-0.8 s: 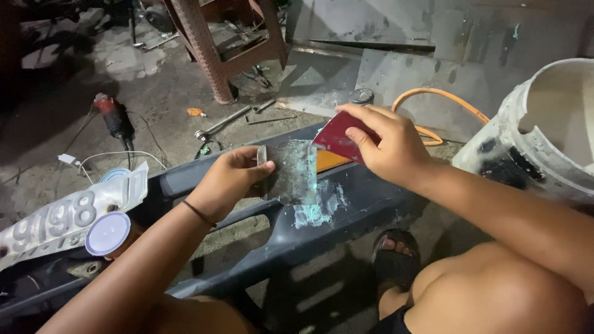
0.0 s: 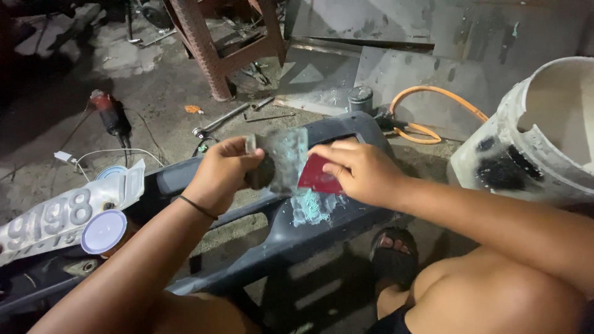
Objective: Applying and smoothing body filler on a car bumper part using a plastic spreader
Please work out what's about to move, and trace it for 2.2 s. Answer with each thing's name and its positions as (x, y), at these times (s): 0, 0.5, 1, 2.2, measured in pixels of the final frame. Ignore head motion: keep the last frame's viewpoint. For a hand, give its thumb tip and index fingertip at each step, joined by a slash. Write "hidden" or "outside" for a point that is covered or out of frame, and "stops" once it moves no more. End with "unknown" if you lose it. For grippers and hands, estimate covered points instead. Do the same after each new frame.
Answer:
red plastic spreader: (320, 174) (309, 195) (313, 176) (308, 183)
metal putty scraper: (278, 161) (254, 176) stops
left hand: (266, 151)/(267, 145) (240, 168)/(238, 163) (240, 169)/(238, 154) (240, 172)/(240, 159)
right hand: (322, 165)/(309, 149) (326, 194)/(314, 195) (318, 171)/(306, 166) (316, 171)/(304, 179)

